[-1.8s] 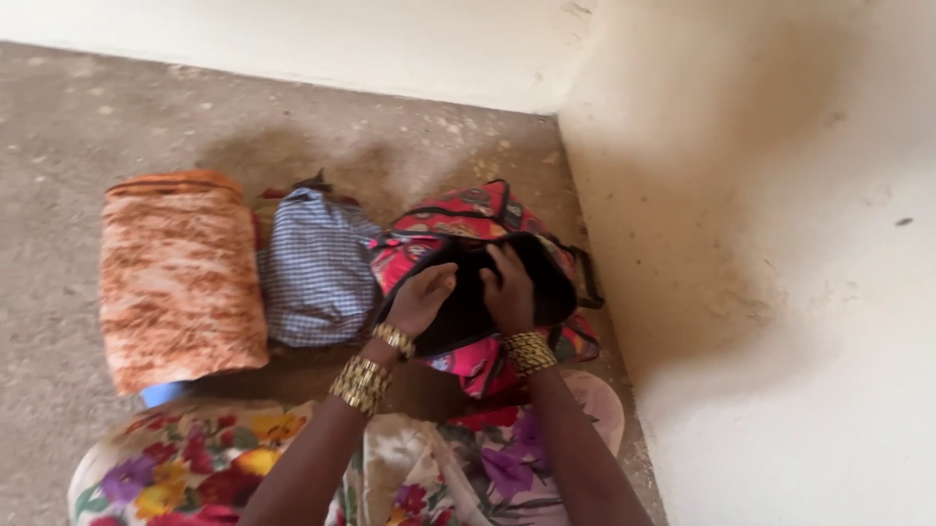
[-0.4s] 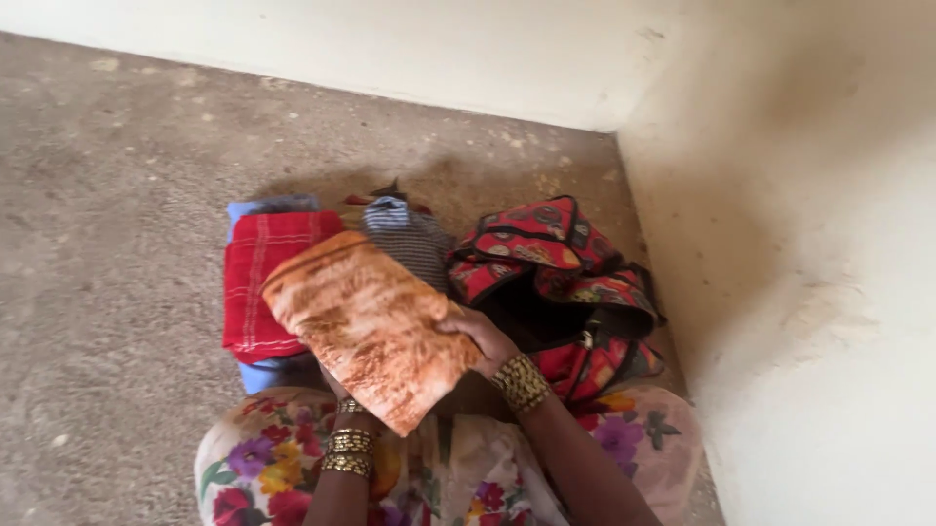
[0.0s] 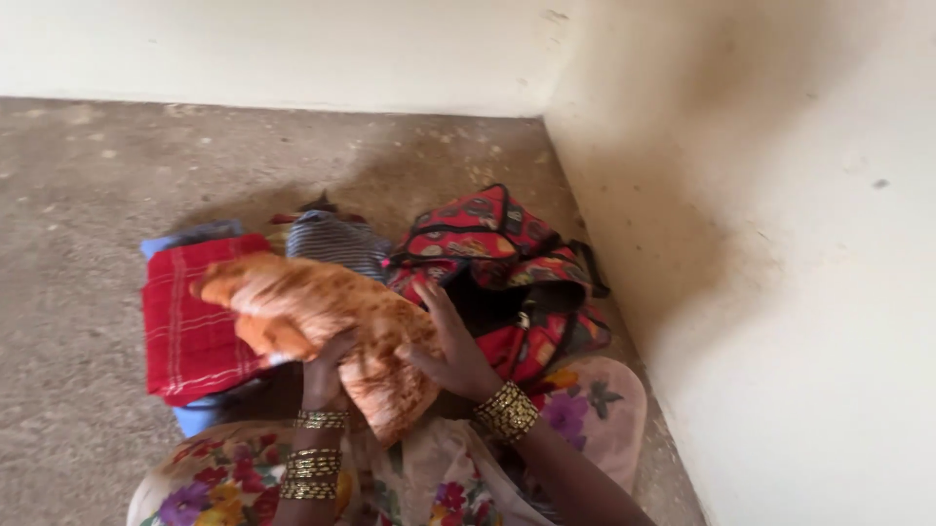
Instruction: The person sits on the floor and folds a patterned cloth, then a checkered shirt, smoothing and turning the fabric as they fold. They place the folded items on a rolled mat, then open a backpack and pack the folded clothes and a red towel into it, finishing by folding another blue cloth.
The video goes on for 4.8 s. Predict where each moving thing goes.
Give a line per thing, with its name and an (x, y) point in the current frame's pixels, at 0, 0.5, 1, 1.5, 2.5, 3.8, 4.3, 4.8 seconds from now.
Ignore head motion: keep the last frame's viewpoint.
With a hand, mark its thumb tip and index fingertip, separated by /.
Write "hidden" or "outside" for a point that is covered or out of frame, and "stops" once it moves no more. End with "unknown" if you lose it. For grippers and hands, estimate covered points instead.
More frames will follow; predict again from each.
orange patterned cloth: (333, 329) (509, 317) (594, 272) (613, 246) (468, 300) (469, 313) (471, 308) (474, 302)
blue checkered shirt: (336, 248) (336, 248) (336, 248) (336, 248) (336, 248) (336, 248) (336, 248) (337, 286)
pink printed bag: (497, 285) (497, 285) (466, 284) (468, 279) (485, 287) (481, 296) (500, 286) (500, 286)
left hand: (354, 333)/(358, 316) (453, 301)/(461, 303) (492, 283)/(485, 284) (481, 187)/(491, 199) (461, 212)/(458, 222) (470, 225)/(468, 214) (408, 256)/(412, 247) (295, 327)/(294, 322)
right hand: (408, 351)/(421, 294) (540, 302)/(522, 299) (632, 283)/(619, 271) (566, 277)/(566, 260) (453, 277)/(455, 262) (430, 296)/(435, 274) (440, 281)/(442, 282) (355, 298)/(395, 283)

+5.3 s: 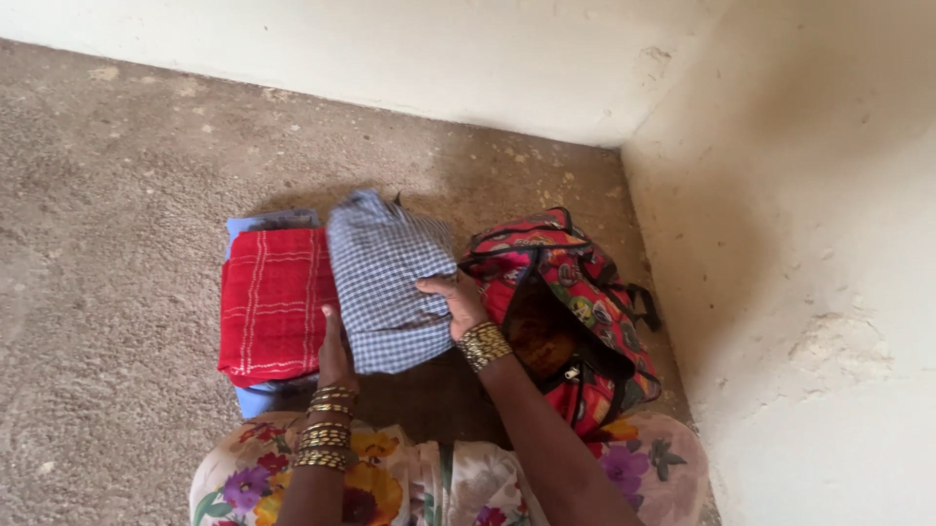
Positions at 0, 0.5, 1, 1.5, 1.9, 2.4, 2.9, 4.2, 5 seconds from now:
blue checkered shirt: (390, 285) (413, 312) (643, 244) (501, 308) (529, 296) (510, 291) (567, 323) stops
pink printed bag: (556, 319) (556, 319) (514, 334) (547, 327) (547, 326) (553, 322) (541, 324) (596, 327) (596, 327)
left hand: (321, 305)/(353, 313) (384, 324)/(381, 297) (487, 337)/(484, 316) (446, 309)/(460, 274) (455, 315)/(466, 274) (447, 326)/(458, 287) (558, 390)/(533, 374) (368, 341)/(360, 334) (388, 335)/(415, 327)
right hand: (419, 284)/(419, 272) (451, 335)/(468, 275) (607, 291)/(607, 271) (507, 303)/(508, 299) (535, 280)/(540, 275) (491, 279)/(499, 276) (553, 308)/(560, 304) (404, 340)/(415, 316) (407, 299)/(408, 298)

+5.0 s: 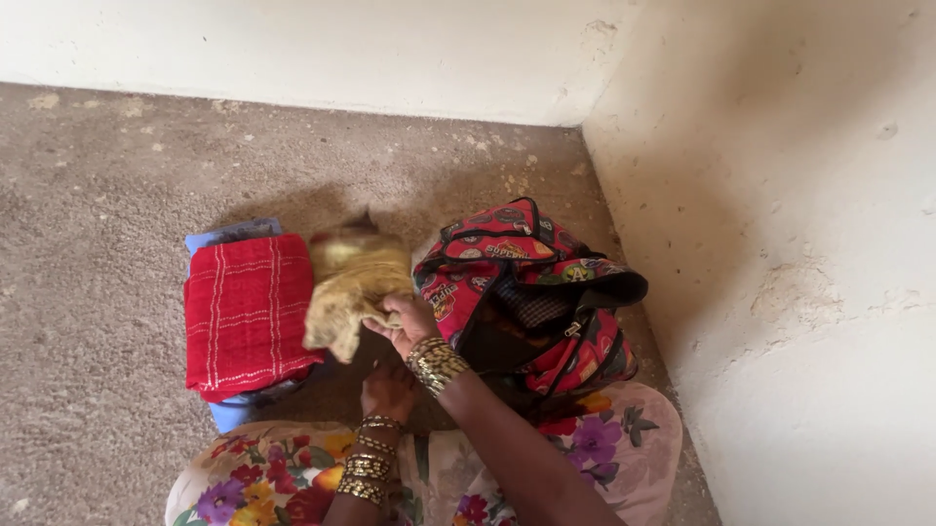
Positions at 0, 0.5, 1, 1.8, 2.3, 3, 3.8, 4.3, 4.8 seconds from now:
yellow striped cloth: (355, 289) (393, 352) (593, 341) (747, 297) (500, 314) (508, 326) (504, 321) (516, 323) (519, 325)
pink printed bag: (526, 304) (526, 304) (526, 304) (520, 280) (528, 302) (524, 312) (540, 304) (523, 303) (515, 299)
left hand: (370, 336)/(396, 325) (383, 318)/(401, 303) (535, 309)/(541, 277) (620, 392)/(616, 383) (579, 411)/(577, 409) (453, 290)/(452, 263) (457, 271)/(459, 256) (559, 431)/(551, 400) (540, 421)/(538, 404)
right hand: (384, 297)/(385, 296) (479, 379)/(478, 348) (571, 309)/(543, 276) (733, 290)/(715, 252) (486, 328)/(484, 298) (485, 305)/(499, 288) (472, 280)/(476, 251) (517, 356)/(506, 331) (486, 330)/(479, 302)

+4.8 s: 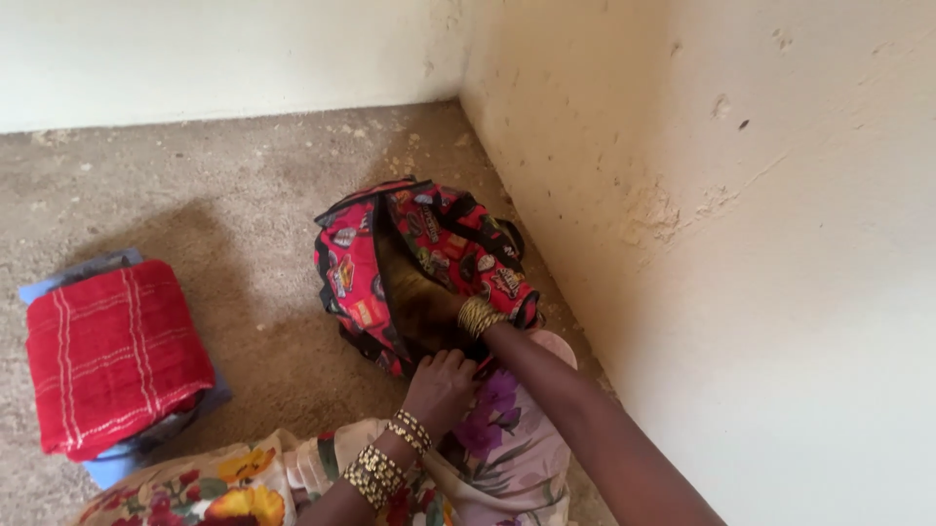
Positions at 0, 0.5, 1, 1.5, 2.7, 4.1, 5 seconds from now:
red checked towel: (117, 355) (117, 355) (117, 355) (117, 355) (277, 320) (514, 248) (421, 251)
pink printed bag: (421, 278) (425, 281) (444, 280) (451, 276) (451, 276) (400, 283) (427, 279)
left hand: (476, 389)/(470, 373) (487, 371)/(470, 356) (413, 312)/(414, 304) (210, 372)/(235, 365) (213, 356)/(253, 325) (435, 237)/(426, 265) (397, 184)/(407, 196)
right hand: (410, 316)/(399, 290) (448, 262)/(472, 217) (422, 251)/(428, 217) (232, 348)/(240, 346) (363, 317)/(353, 313) (543, 259)/(542, 241) (390, 266)/(383, 245)

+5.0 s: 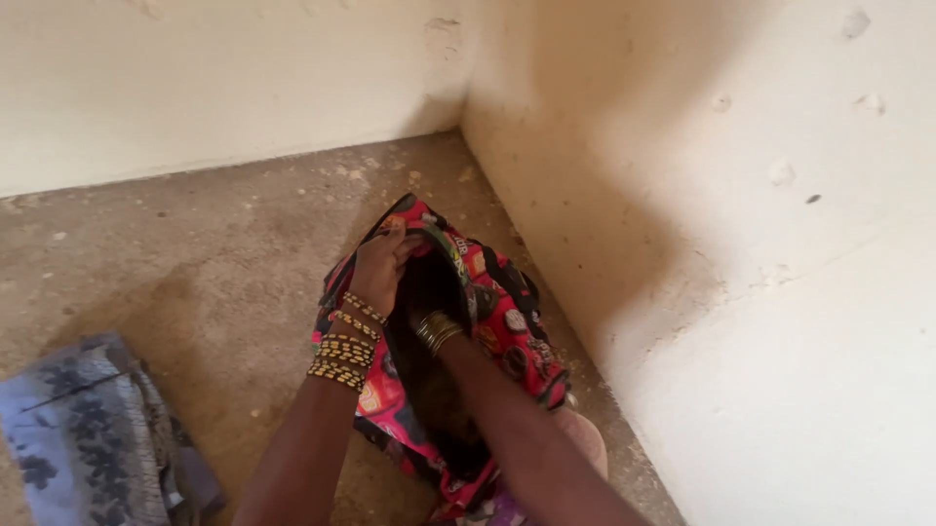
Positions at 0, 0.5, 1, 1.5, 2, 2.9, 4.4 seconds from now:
red checked towel: (432, 309) (393, 304) (429, 319) stops
blue floral cloth: (99, 438) (99, 438) (99, 438) (139, 425) (257, 434) (262, 437) (579, 286)
pink printed bag: (439, 348) (445, 349) (445, 349) (445, 349) (445, 349) (445, 349) (419, 324)
left hand: (399, 227)/(410, 237) (438, 310)/(432, 299) (291, 357)/(261, 329) (243, 428)/(220, 436) (272, 444)/(308, 416) (248, 457)/(285, 430) (422, 343)/(406, 328)
right hand: (395, 308)/(387, 286) (424, 340)/(418, 320) (394, 333)/(395, 304) (341, 387)/(336, 354) (330, 419)/(331, 393) (318, 414)/(316, 373) (549, 305)/(550, 285)

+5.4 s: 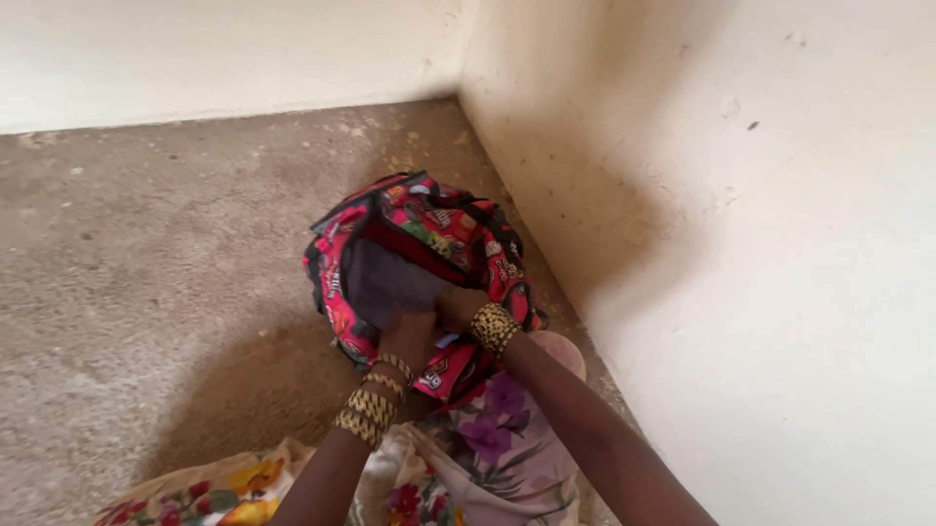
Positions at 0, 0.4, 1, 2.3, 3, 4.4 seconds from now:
blue floral cloth: (392, 285) (429, 296) (428, 301) (421, 294) (381, 275) (408, 269)
pink printed bag: (418, 289) (425, 280) (418, 289) (424, 285) (415, 271) (438, 279)
left hand: (432, 326)/(429, 311) (469, 334)/(466, 325) (461, 354)/(464, 337) (436, 335)/(412, 302) (439, 303)/(438, 298) (378, 240)/(371, 191)
right hand: (435, 326)/(445, 317) (486, 317)/(489, 278) (450, 281)/(477, 265) (463, 247)/(478, 212) (485, 200)/(483, 193) (433, 294)/(430, 254)

